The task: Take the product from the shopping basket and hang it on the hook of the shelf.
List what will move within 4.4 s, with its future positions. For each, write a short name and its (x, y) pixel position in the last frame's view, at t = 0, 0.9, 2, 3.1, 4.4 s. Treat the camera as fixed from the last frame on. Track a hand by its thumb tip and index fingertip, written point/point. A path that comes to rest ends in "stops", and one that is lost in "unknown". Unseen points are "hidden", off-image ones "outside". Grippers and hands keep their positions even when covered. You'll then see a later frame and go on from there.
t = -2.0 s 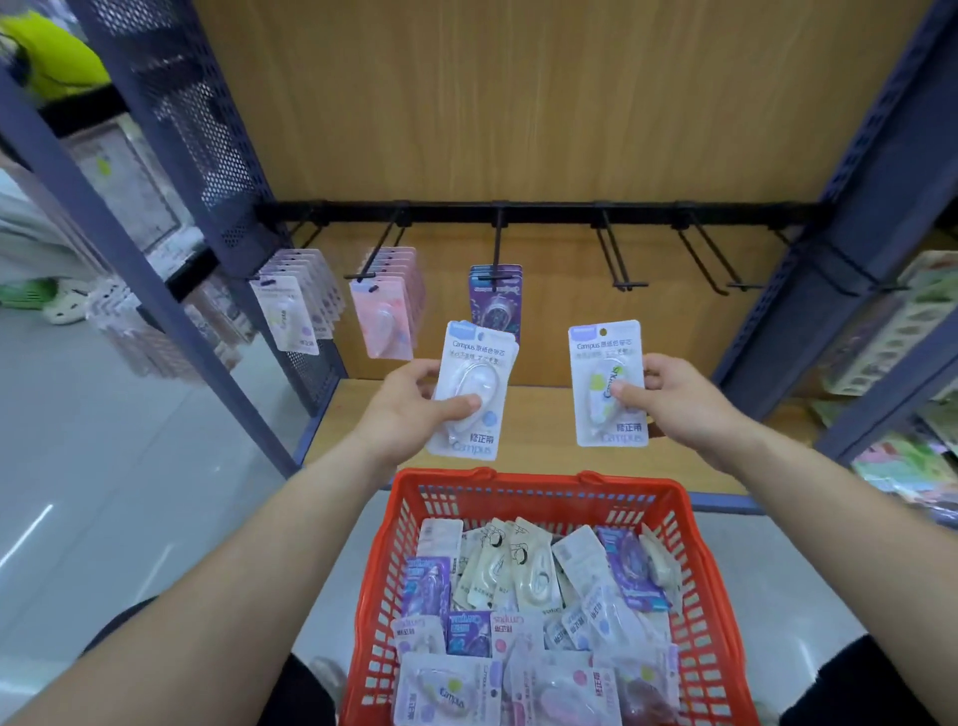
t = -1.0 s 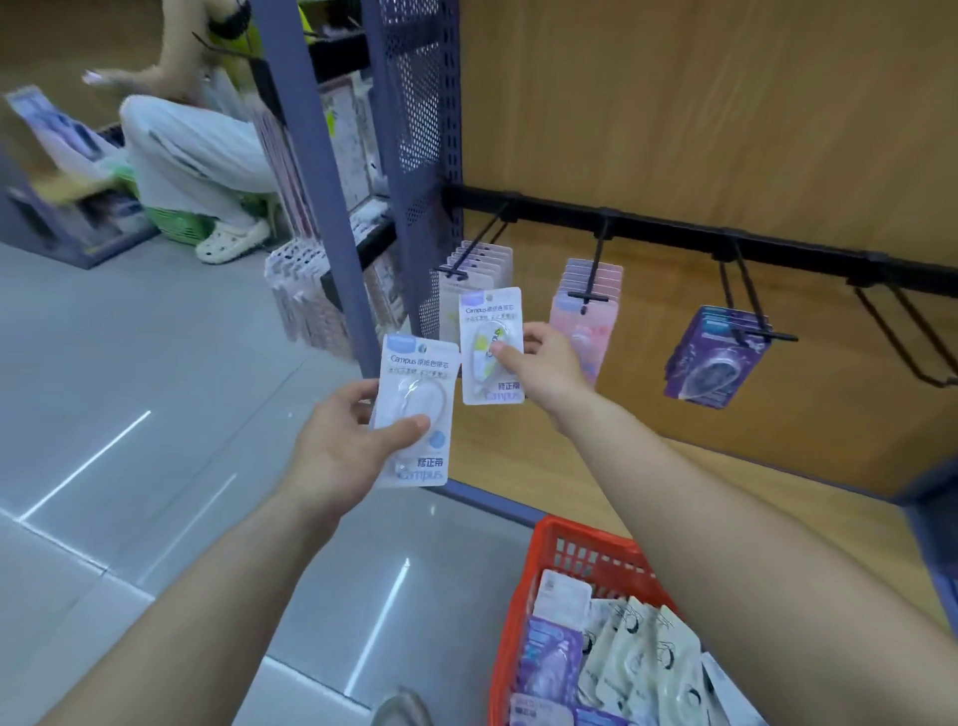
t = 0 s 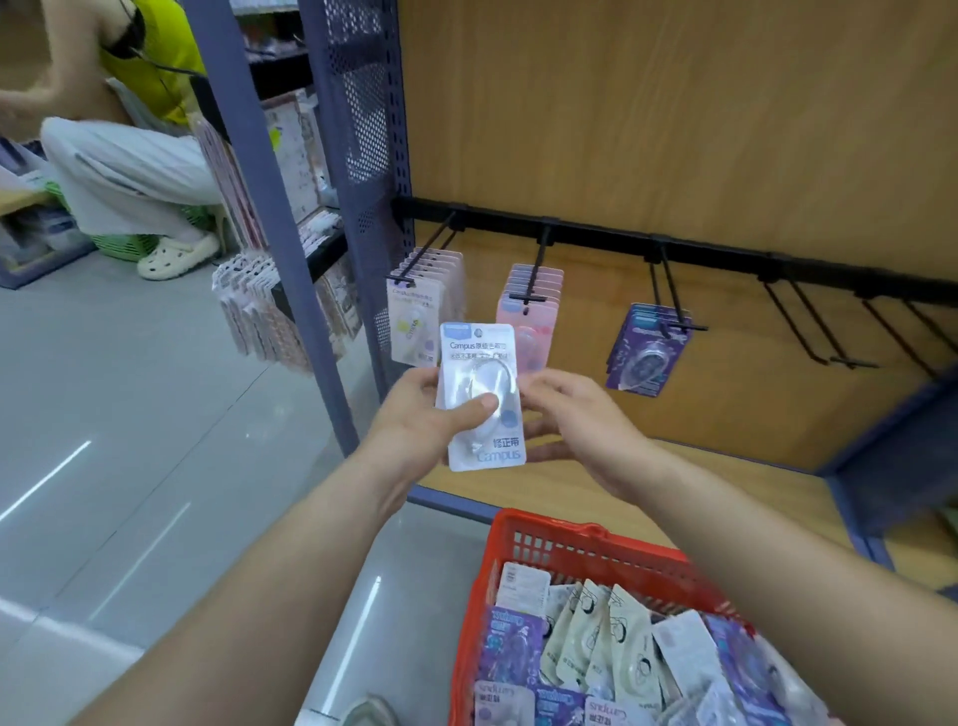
white and blue correction tape pack: (482, 397) (718, 421) (800, 398) (790, 389) (790, 389)
purple correction tape pack: (510, 648) (510, 648) (510, 648) (510, 648) (572, 653)
purple correction tape pack: (558, 708) (558, 708) (558, 708) (558, 708) (648, 633)
left hand: (494, 399)/(471, 381) (733, 428)/(726, 410) (802, 404)/(796, 375) (589, 613)/(562, 573) (584, 614)/(571, 591)
right hand: (519, 379)/(500, 395) (822, 431)/(820, 426) (864, 441)/(867, 433) (698, 624)/(703, 604) (659, 598)/(655, 603)

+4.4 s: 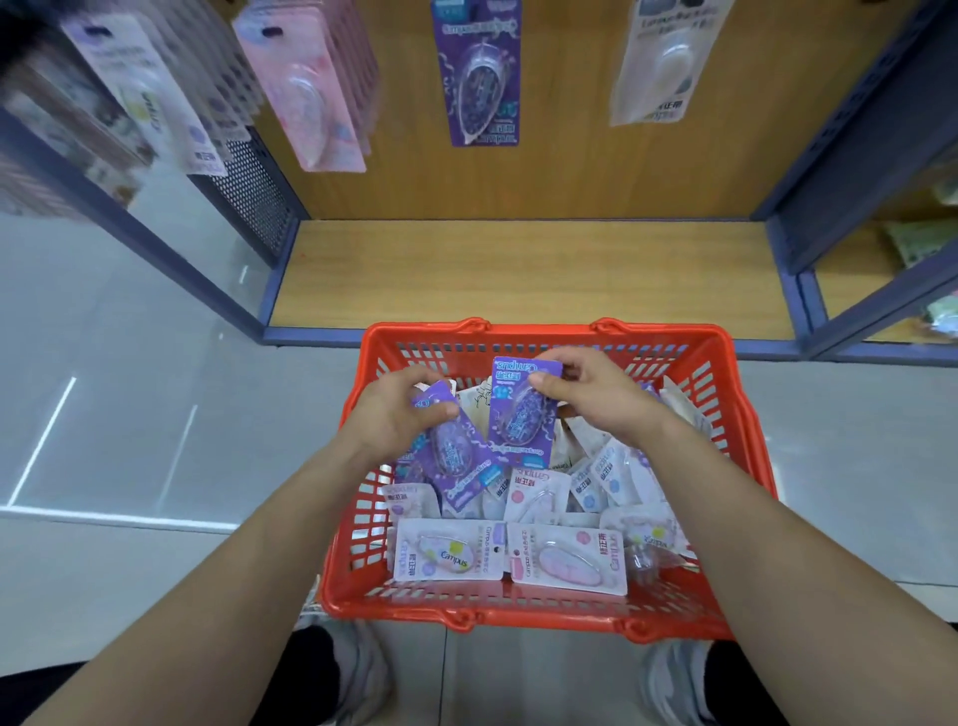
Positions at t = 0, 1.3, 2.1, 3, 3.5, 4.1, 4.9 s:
purple correction tape pack: (522, 410) (457, 411) (324, 421) (526, 375) (526, 365) (538, 399) hidden
purple correction tape pack: hidden (415, 465) (416, 464) (578, 400) (593, 383) (607, 400) (529, 408)
purple correction tape pack: (649, 429) (649, 429) (649, 429) (649, 429) (649, 429) (649, 429) (630, 405)
left hand: (458, 407)/(445, 389) (456, 392)/(438, 375) (331, 443)/(312, 408) (538, 399)/(534, 362) (539, 370)/(527, 348) (546, 416)/(545, 379) (544, 415)/(519, 386)
right hand: (530, 375)/(527, 381) (468, 413)/(474, 407) (416, 457)/(439, 441) (599, 366)/(592, 361) (595, 390)/(591, 342) (616, 381)/(636, 348) (644, 419)/(642, 416)

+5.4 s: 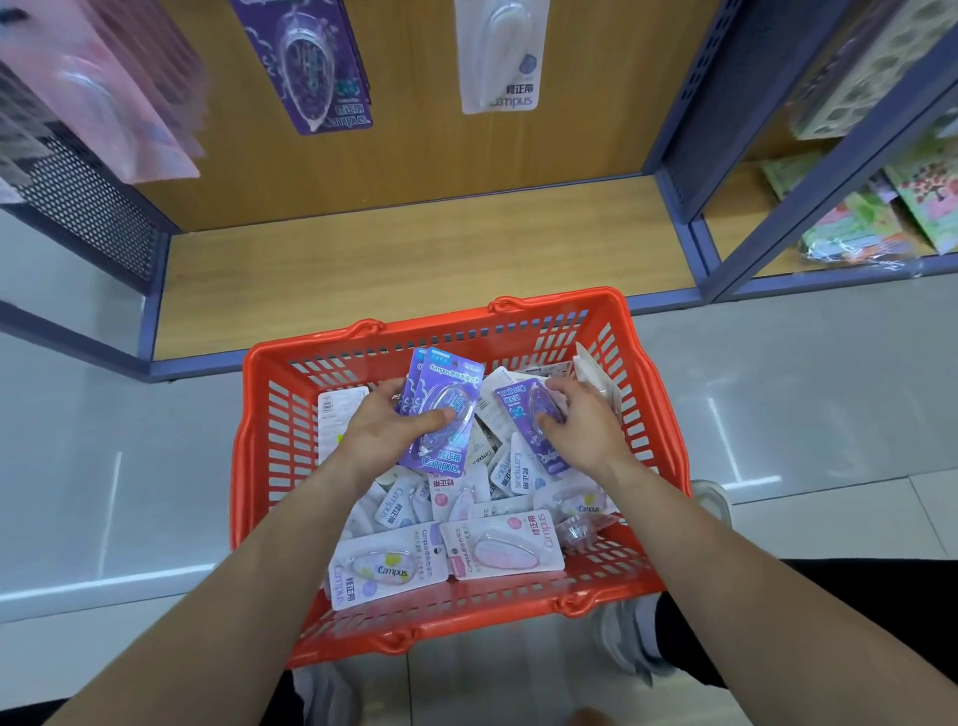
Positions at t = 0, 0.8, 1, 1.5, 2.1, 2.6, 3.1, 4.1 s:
purple correction tape pack: hidden hidden hidden (199, 309) (251, 242) (67, 199) (43, 182) (153, 181)
purple correction tape pack: (440, 412) (401, 363) (350, 321) (279, 333) (309, 283) (155, 212) (141, 204) (239, 150)
purple correction tape pack: (534, 424) (513, 430) (522, 420) (480, 391) (374, 200) (289, 88) (292, 86) outside
left hand: (453, 415)/(431, 391) (422, 375)/(383, 340) (380, 338)/(329, 281) (300, 363)/(252, 275) (351, 289)/(276, 238) (154, 206)/(114, 186) (139, 190)/(99, 173) (178, 178)/(161, 156)
right hand: (537, 416)/(542, 391) (503, 443)/(495, 384) (504, 409)/(477, 356) (500, 411)/(512, 346) (368, 203)/(381, 150) (295, 95)/(278, 28) (304, 93)/(308, 36) (263, 159)/(277, 139)

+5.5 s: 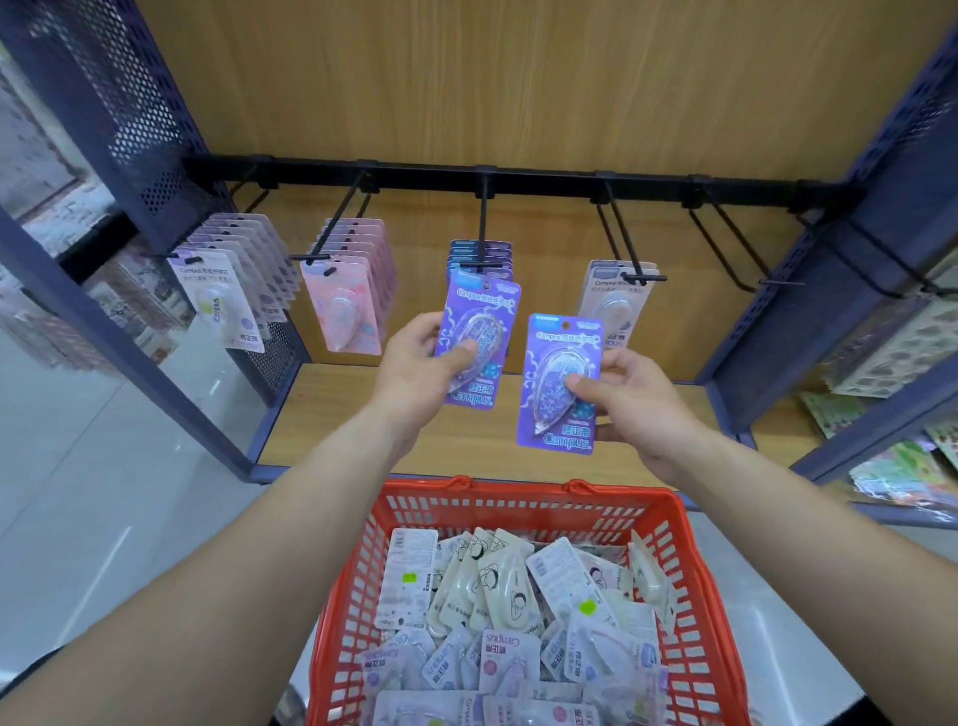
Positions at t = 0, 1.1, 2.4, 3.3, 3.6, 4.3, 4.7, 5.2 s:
purple correction tape pack: (560, 383) (479, 331) (477, 305) stops
white and pink correction tape pack: (509, 663) (509, 663) (509, 662) (609, 603) (580, 604) (512, 621) (550, 617) (628, 593)
white and pink correction tape pack: outside outside outside (535, 707) (485, 651) (489, 608) (574, 570) (567, 544)
left hand: (471, 346)/(469, 327) (408, 355)/(401, 336) (473, 658)/(463, 627) (538, 720)/(525, 663) (490, 640)/(475, 627) (514, 635)/(500, 583) (538, 591)/(509, 552) (559, 723)/(550, 688)
right hand: (566, 378)/(575, 369) (485, 326)/(495, 313) (514, 664)/(522, 642) (633, 581)/(621, 569) (605, 573)/(599, 563) (519, 621)/(521, 569) (542, 654)/(533, 598) (610, 615)/(615, 560)

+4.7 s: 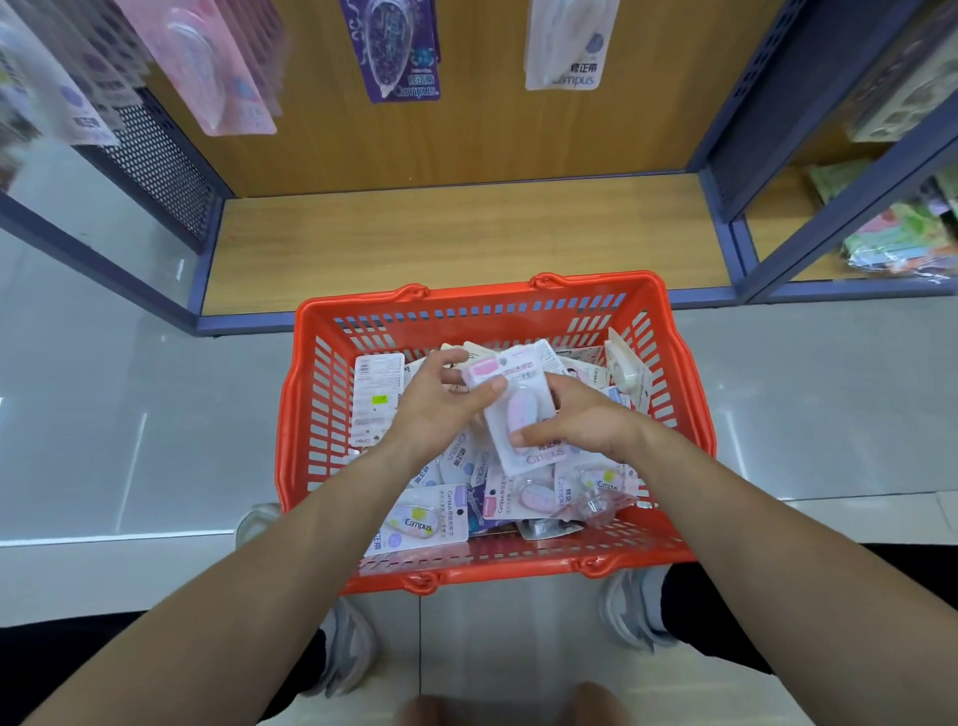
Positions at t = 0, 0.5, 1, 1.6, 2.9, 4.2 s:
white and pink correction tape pack: (518, 409) (605, 378) (574, 292) (571, 228) (834, 72) (927, 71)
white and pink correction tape pack: (542, 362) (529, 331) (512, 288) (479, 236) (724, 100) (846, 71)
white and pink correction tape pack: (524, 494) (537, 489) (461, 352) (393, 261) outside outside
left hand: (503, 385)/(472, 356) (535, 498)/(525, 473) (463, 332)/(436, 288) (456, 226)/(453, 210) (584, 111)/(568, 95) outside
right hand: (512, 442)/(500, 395) (581, 402)/(588, 352) (557, 342)/(544, 286) (540, 304)/(510, 228) (742, 157)/(761, 83) (853, 116)/(876, 62)

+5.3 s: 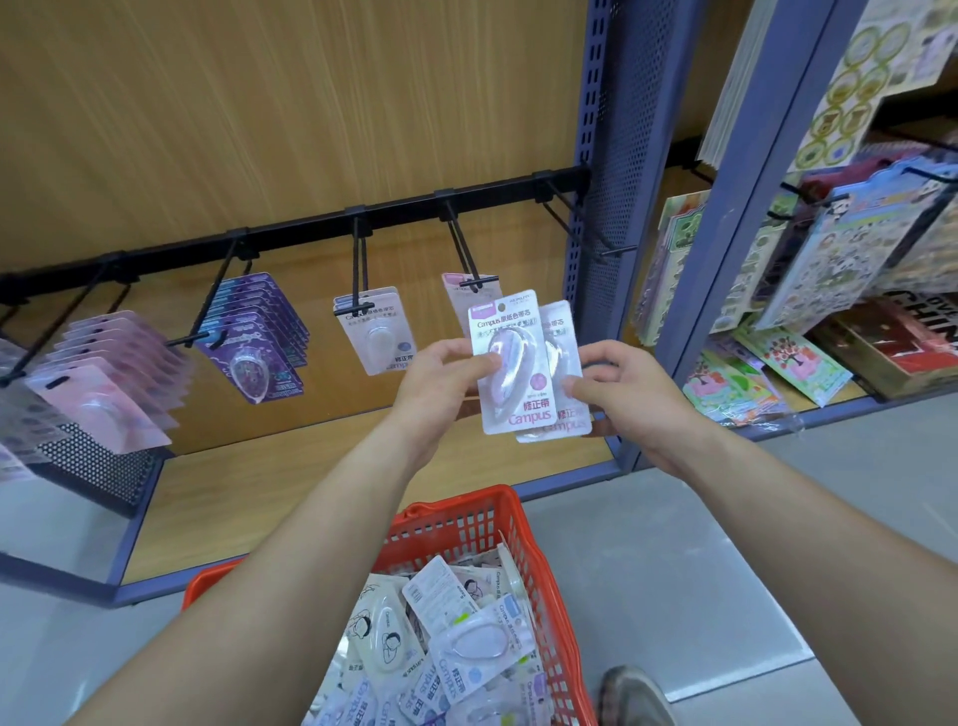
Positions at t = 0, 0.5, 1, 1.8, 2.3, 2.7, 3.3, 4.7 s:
white and pink correction tape pack: (512, 362) (477, 343) (467, 340) (443, 326) (443, 326) hidden hidden hidden
white and pink correction tape pack: (557, 374) (562, 373) (554, 380) (494, 342) (493, 341) (494, 340) (485, 328) (485, 328)
left hand: (497, 360)/(490, 354) (470, 338)/(457, 329) (460, 331)/(445, 317) (367, 425)/(367, 407) (361, 440)/(363, 420) (359, 429)/(359, 409) (327, 487)/(326, 468) (356, 641)/(357, 627)
right hand: (561, 378)/(562, 364) (562, 364)/(555, 348) (551, 369)/(549, 359) (500, 329)/(498, 323) (495, 330)/(492, 325) (493, 325)/(492, 322) (476, 406)/(500, 388) (393, 631)/(409, 573)

